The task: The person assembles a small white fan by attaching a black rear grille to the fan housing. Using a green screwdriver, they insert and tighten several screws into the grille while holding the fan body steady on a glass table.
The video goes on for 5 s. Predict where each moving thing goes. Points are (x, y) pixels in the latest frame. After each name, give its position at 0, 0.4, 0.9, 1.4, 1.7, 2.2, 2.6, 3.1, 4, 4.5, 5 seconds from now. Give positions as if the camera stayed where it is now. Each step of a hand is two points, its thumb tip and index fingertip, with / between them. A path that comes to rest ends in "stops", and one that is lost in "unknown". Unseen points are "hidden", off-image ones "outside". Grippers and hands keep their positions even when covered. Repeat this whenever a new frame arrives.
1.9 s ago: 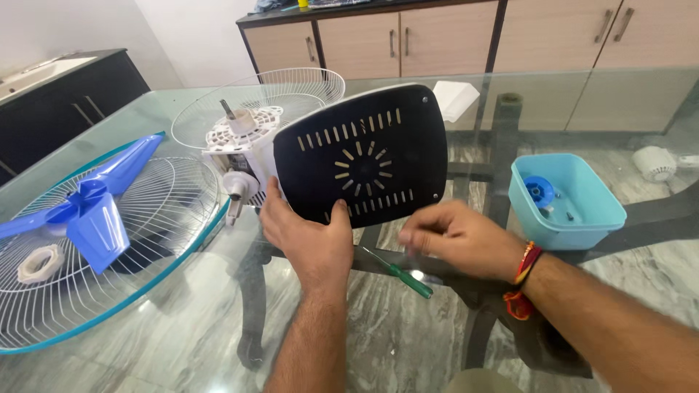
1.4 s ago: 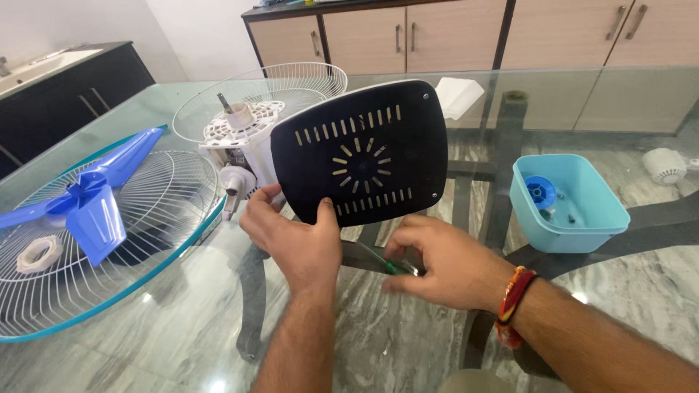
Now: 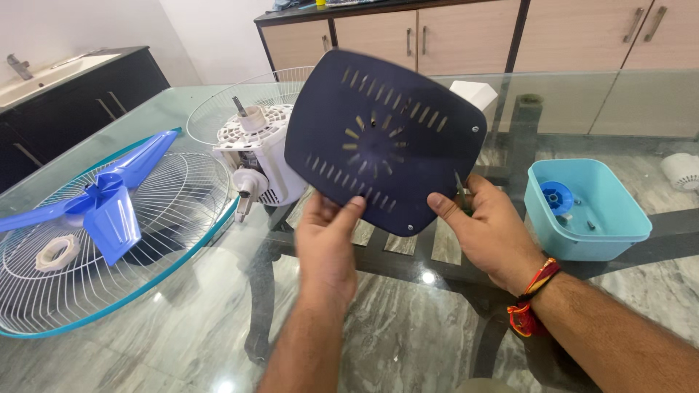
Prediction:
white fan base with black vented plate: (383, 142) (382, 129) (389, 116) (414, 129) stops
green screwdriver: (465, 198) (463, 201) (446, 186) (456, 204) (447, 218) (435, 219) (434, 221) (431, 224) (429, 214) (425, 211) (422, 214)
left hand: (358, 198)/(324, 174) (388, 203)/(374, 184) (370, 194)/(361, 170) (365, 191)/(370, 181) (367, 192)/(376, 176) (369, 193)/(379, 179) (370, 194)/(379, 180) (371, 194)/(380, 177) (368, 194)/(373, 174) (364, 194)/(366, 173) (360, 194)/(363, 173)
right hand: (434, 198)/(432, 186) (434, 196)/(426, 203) (441, 198)/(432, 165) (436, 209)/(424, 210) (431, 215)/(422, 208) (421, 224)/(410, 212) (417, 223)/(410, 214) (410, 219)/(412, 225) (406, 218)/(408, 214) (431, 199)/(424, 215) (418, 215)/(427, 220)

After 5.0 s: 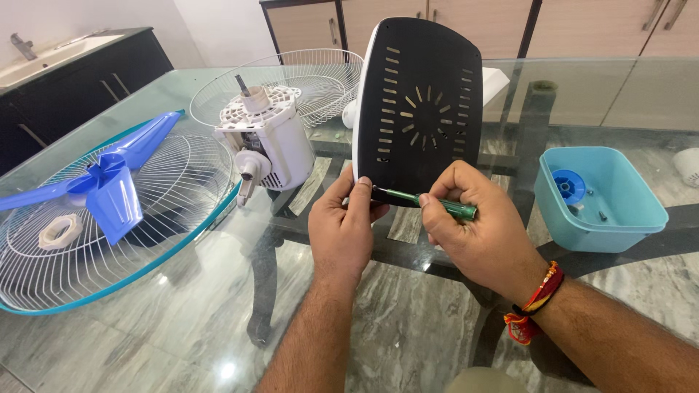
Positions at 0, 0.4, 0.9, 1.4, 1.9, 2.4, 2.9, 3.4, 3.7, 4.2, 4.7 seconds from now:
right hand: (423, 202)/(432, 207) (423, 213)/(428, 208) (429, 192)/(427, 224) (417, 211)/(419, 218) (427, 194)/(426, 219) (418, 199)/(418, 210) (411, 204)/(401, 206) (422, 202)/(426, 220) (420, 200)/(425, 210) (425, 189)/(426, 213) (415, 205)/(410, 198)

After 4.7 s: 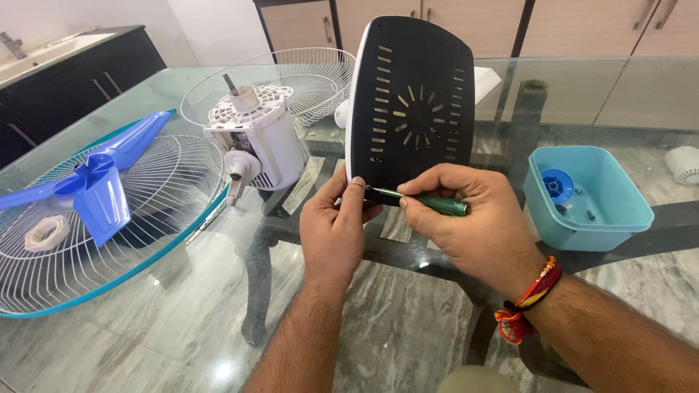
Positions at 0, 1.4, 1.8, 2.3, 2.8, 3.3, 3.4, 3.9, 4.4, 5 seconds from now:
right hand: (406, 205)/(401, 198) (429, 176)/(415, 190) (411, 197)/(413, 208) (414, 201)/(415, 210) (411, 194)/(414, 216) (408, 215)/(405, 206) (407, 216)/(402, 208) (416, 189)/(420, 217) (404, 203)/(405, 198) (425, 176)/(438, 203)

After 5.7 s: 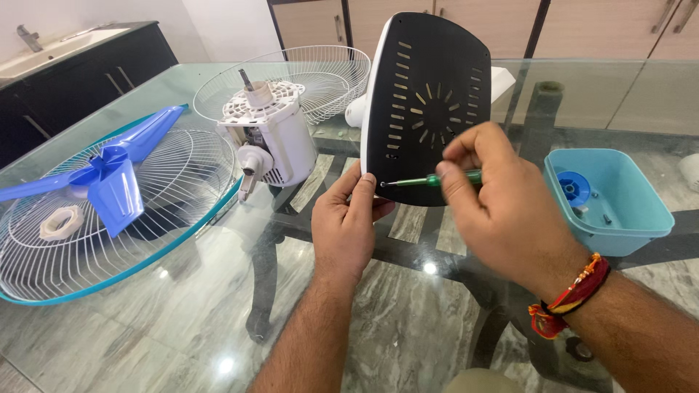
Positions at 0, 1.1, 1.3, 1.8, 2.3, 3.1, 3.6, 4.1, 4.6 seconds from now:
white fan base with black vented plate: (428, 109) (428, 111) (438, 107) (452, 106) stops
green screwdriver: (436, 180) (438, 180) (433, 170) (441, 179) (434, 194) (426, 200) (435, 198) (432, 201) (430, 202)
left hand: (367, 177)/(375, 157) (368, 177)/(378, 159) (383, 177)/(390, 159) (405, 179)/(409, 158) stops
right hand: (443, 175)/(452, 160) (439, 174)/(433, 171) (445, 166)/(428, 168) (425, 191)/(426, 181) (427, 197)/(427, 184) (418, 197)/(422, 188) (430, 197)/(430, 181) (418, 192)/(425, 189) (419, 199)/(419, 185)

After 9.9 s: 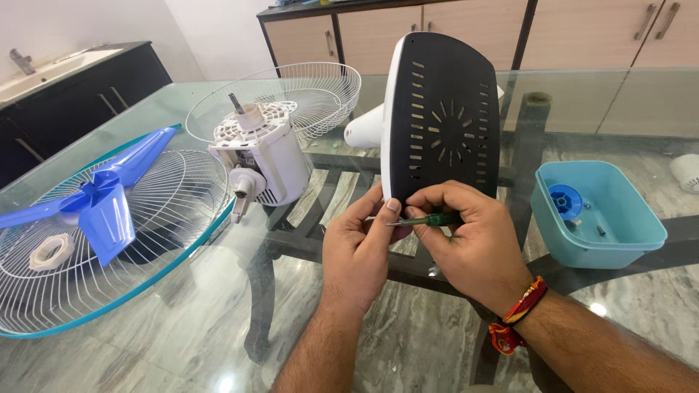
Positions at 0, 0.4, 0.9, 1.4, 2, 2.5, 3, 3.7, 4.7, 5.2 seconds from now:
white fan base with black vented plate: (442, 129) (441, 129) (442, 128) (440, 130) (440, 128) (442, 128) (440, 129) (440, 129) (418, 129) (435, 129)
green screwdriver: (427, 221) (427, 221) (426, 224) (423, 222) (426, 218) (429, 220) (427, 225) (427, 222) (415, 258) (416, 259)
left hand: (393, 203)/(398, 180) (392, 203)/(398, 181) (393, 203)/(398, 180) (393, 203)/(399, 180) (392, 202)/(398, 180) (392, 203)/(398, 180) (391, 202)/(399, 180) (391, 203)/(397, 181) (357, 194)/(363, 177) (383, 199)/(386, 180)
right hand: (411, 221)/(411, 209) (413, 227)/(413, 203) (410, 225)/(411, 201) (412, 224)/(409, 209) (410, 218)/(414, 207) (412, 222)/(415, 201) (408, 224)/(409, 205) (408, 221)/(412, 204) (404, 276)/(429, 260) (410, 218)/(416, 194)

